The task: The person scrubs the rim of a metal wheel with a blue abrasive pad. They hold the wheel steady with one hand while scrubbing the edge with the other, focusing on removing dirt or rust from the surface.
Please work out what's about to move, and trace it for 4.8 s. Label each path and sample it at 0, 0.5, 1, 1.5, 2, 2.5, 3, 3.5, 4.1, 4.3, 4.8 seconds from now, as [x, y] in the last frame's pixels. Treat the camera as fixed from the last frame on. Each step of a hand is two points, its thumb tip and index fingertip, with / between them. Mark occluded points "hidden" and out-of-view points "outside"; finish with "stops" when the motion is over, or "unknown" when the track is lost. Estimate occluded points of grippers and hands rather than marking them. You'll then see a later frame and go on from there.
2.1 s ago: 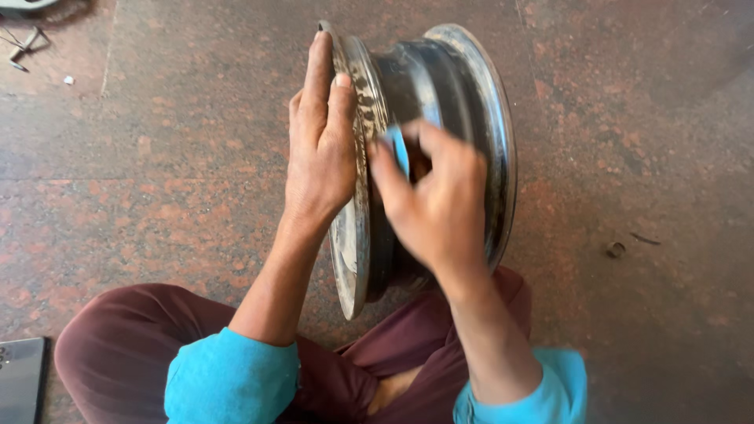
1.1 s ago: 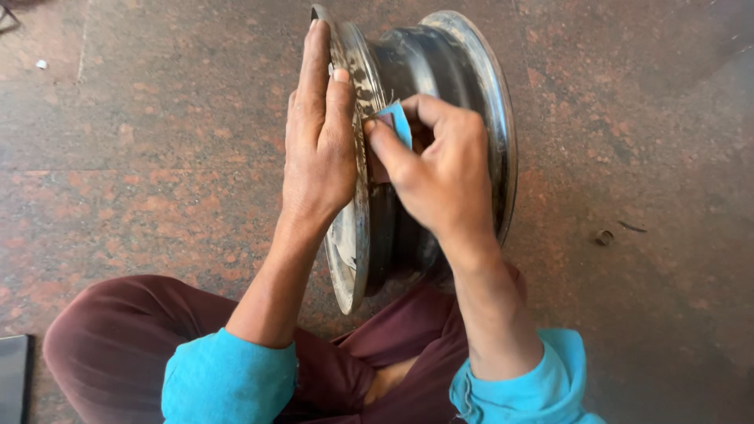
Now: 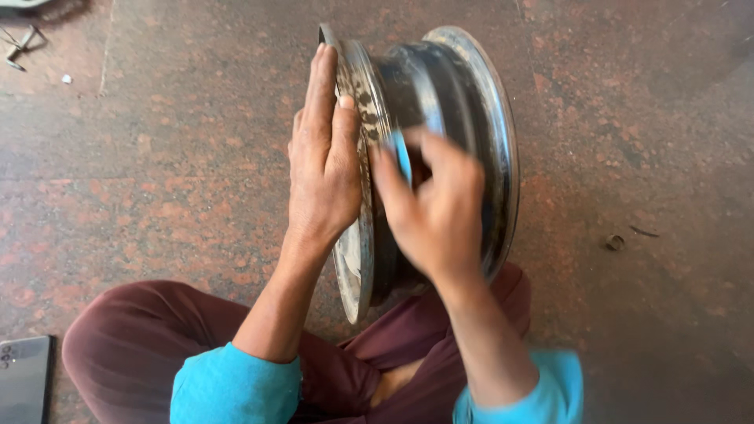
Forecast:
black and silver metal wheel rim: [421, 168] [417, 164] [418, 169] [416, 164] [419, 166] [411, 166] [411, 169] [414, 174] [408, 167] stops
blue and maroon abrasive pad: [398, 158] [400, 185] [395, 134] [404, 189] [395, 110] [403, 172] [406, 140] [409, 126] [401, 96] [409, 144] [410, 103]
left hand: [344, 104]/[324, 50] [337, 107]/[320, 51] [348, 113]/[329, 55] [347, 109]/[330, 50] [352, 110]/[335, 54] [350, 114]/[332, 53] [353, 113]/[332, 57] [362, 129]/[341, 69] [360, 139]/[338, 76] [361, 138]/[337, 74] [366, 142]/[342, 79]
right hand: [380, 151]/[381, 149] [384, 177]/[380, 174] [380, 132]/[380, 129] [383, 168]/[379, 173] [379, 107]/[382, 115] [382, 155]/[376, 157] [394, 137]/[399, 138] [395, 122]/[401, 112] [388, 97]/[404, 98] [395, 138]/[417, 142] [392, 103]/[412, 103]

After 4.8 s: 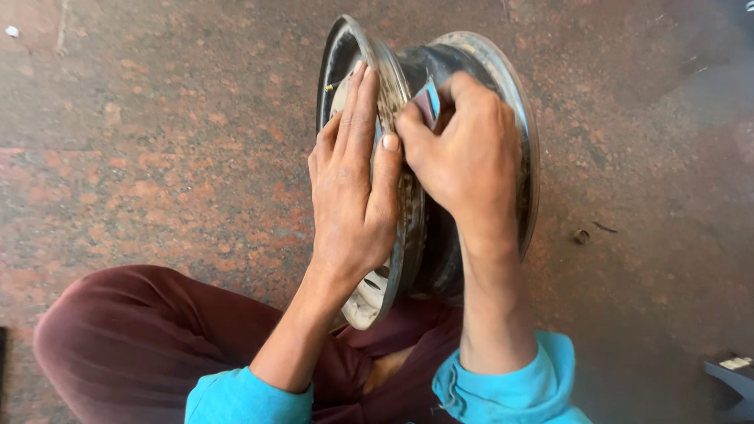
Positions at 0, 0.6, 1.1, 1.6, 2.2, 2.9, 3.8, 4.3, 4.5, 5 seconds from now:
black and silver metal wheel rim: [428, 168] [429, 170] [427, 185] [415, 177] [404, 175] [403, 177] [408, 173] stops
blue and maroon abrasive pad: [428, 105] [440, 129] [425, 126] [430, 116] [414, 149] [433, 141] [427, 123] [429, 126] stops
left hand: [387, 145]/[363, 77] [389, 147]/[364, 80] [387, 149]/[365, 83] [384, 155]/[358, 80] [379, 147]/[351, 78] [378, 151]/[349, 80] [370, 151]/[347, 89] [372, 152]/[349, 83] [372, 149]/[345, 83] [372, 151]/[343, 83]
right hand: [409, 104]/[429, 105] [422, 125]/[434, 128] [405, 123]/[409, 132] [410, 119]/[426, 126] [409, 142]/[398, 129] [423, 140]/[400, 138] [423, 127]/[400, 119] [434, 141]/[406, 129] [417, 125]/[391, 122] [422, 129]/[394, 127]

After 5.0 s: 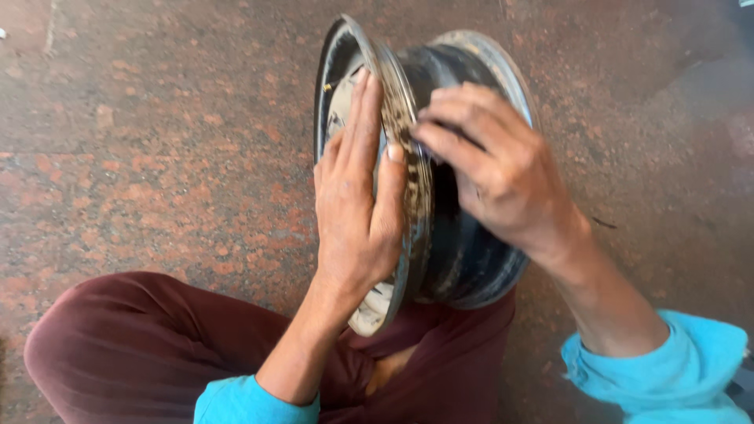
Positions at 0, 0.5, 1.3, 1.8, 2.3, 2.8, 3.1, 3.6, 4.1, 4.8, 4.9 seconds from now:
blue and maroon abrasive pad: [445, 130] [441, 124] [434, 114] [439, 117] [460, 149] [460, 159] [453, 158] [462, 153] [453, 166] [441, 186] [441, 185]
left hand: [394, 150]/[364, 80] [389, 149]/[363, 76] [387, 146]/[363, 75] [396, 149]/[373, 76] [406, 155]/[397, 92] [406, 153]/[394, 89] [401, 144]/[388, 79] [409, 143]/[393, 81] [395, 127]/[356, 52] [392, 121]/[373, 50] [382, 123]/[372, 60]
right hand: [441, 129]/[413, 126] [444, 118]/[415, 111] [431, 127]/[406, 106] [437, 128]/[411, 109] [444, 151]/[421, 141] [453, 170]/[431, 148] [440, 161]/[420, 153] [451, 161]/[427, 145] [431, 145]/[412, 124] [426, 225]/[419, 170] [430, 171]/[412, 122]

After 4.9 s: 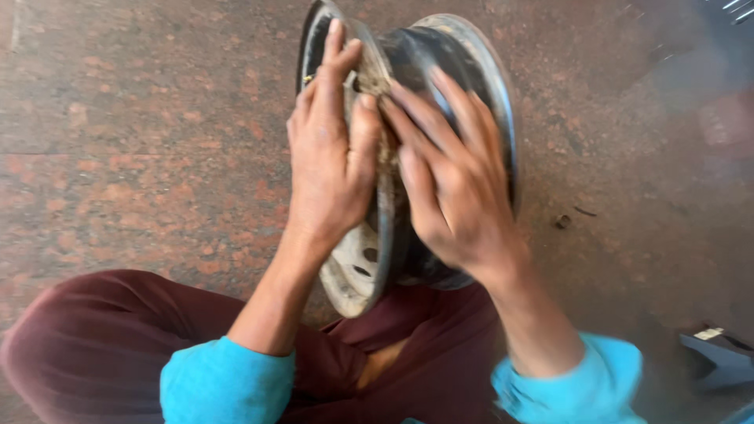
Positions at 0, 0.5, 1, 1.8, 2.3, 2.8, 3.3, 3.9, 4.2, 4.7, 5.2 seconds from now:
black and silver metal wheel rim: [406, 154] [418, 158] [417, 159] [410, 153] [414, 163] [416, 159] [418, 168] [409, 159] [404, 151] [402, 151] [410, 150]
blue and maroon abrasive pad: [421, 164] [424, 154] [427, 144] [405, 53] [497, 47] [488, 61] [434, 120] [419, 121] [419, 124] [413, 117] [421, 137]
left hand: [361, 107]/[347, 47] [367, 97]/[351, 39] [362, 101]/[337, 33] [352, 102]/[324, 35] [428, 236]/[396, 164] [442, 251]/[395, 170] [398, 208]/[371, 142] [398, 200]/[353, 133] [397, 196]/[352, 130] [397, 193]/[354, 132] [398, 189]/[359, 127]
right hand: [409, 151]/[391, 107] [380, 152]/[383, 94] [392, 205]/[388, 146] [388, 69]/[379, 35] [495, 50]/outside [478, 60]/[479, 45] [410, 139]/[411, 112] [415, 159]/[392, 127] [417, 154]/[392, 122] [418, 147]/[389, 119] [403, 150]/[382, 129]

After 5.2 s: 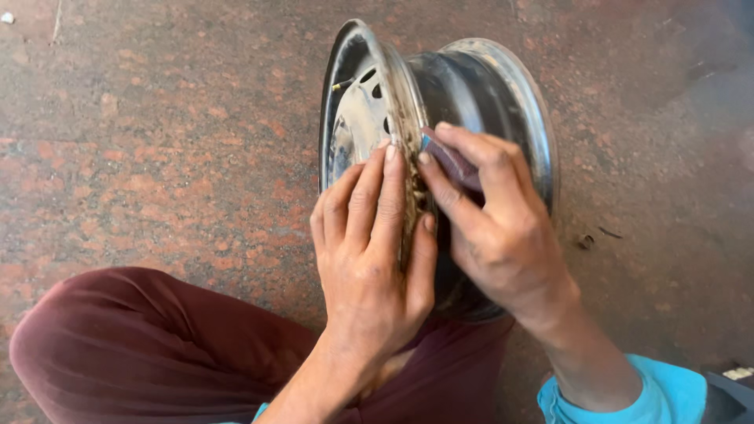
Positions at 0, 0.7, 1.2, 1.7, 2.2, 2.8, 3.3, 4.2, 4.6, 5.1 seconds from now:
black and silver metal wheel rim: [438, 175] [435, 175] [436, 175] [431, 180] [434, 180] [428, 180] [430, 183] [427, 185] [423, 185] [429, 183]
blue and maroon abrasive pad: [450, 161] [437, 121] [448, 147] [438, 166] [440, 147] [431, 161] [429, 140] [428, 158] [422, 122] [433, 140]
left hand: [420, 213]/[388, 148] [419, 218]/[389, 152] [417, 217]/[386, 149] [414, 215]/[382, 145] [415, 212]/[386, 143] [406, 206]/[375, 136] [403, 211]/[374, 145] [401, 205]/[373, 139] [404, 213]/[377, 147] [405, 210]/[378, 142]
right hand: [429, 172]/[411, 150] [437, 153]/[419, 130] [441, 156]/[421, 135] [432, 195]/[416, 165] [430, 164]/[414, 138] [422, 190]/[408, 162] [419, 155]/[405, 138] [415, 179]/[403, 157] [429, 153]/[410, 131] [424, 150]/[408, 130]

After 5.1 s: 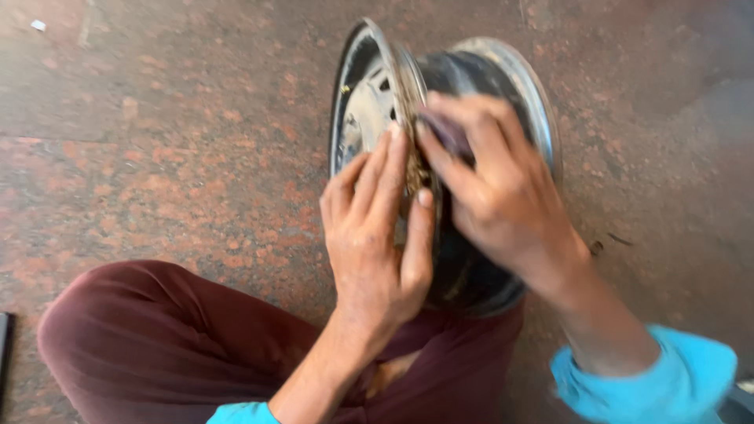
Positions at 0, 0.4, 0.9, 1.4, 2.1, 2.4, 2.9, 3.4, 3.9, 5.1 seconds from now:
black and silver metal wheel rim: [443, 172] [443, 181] [439, 178] [442, 173] [439, 170] [430, 166] [423, 166] stops
blue and maroon abrasive pad: [445, 133] [439, 138] [441, 108] [459, 132] [456, 139] [461, 149] [446, 131] [442, 137] [444, 138] [436, 99]
right hand: [436, 143]/[422, 125] [430, 154]/[412, 137] [431, 134]/[416, 110] [448, 145]/[460, 94] [427, 144]/[431, 137] [436, 158]/[434, 139] [429, 134]/[432, 136] [421, 145]/[420, 134] [426, 146]/[423, 131] [417, 103]/[439, 104]

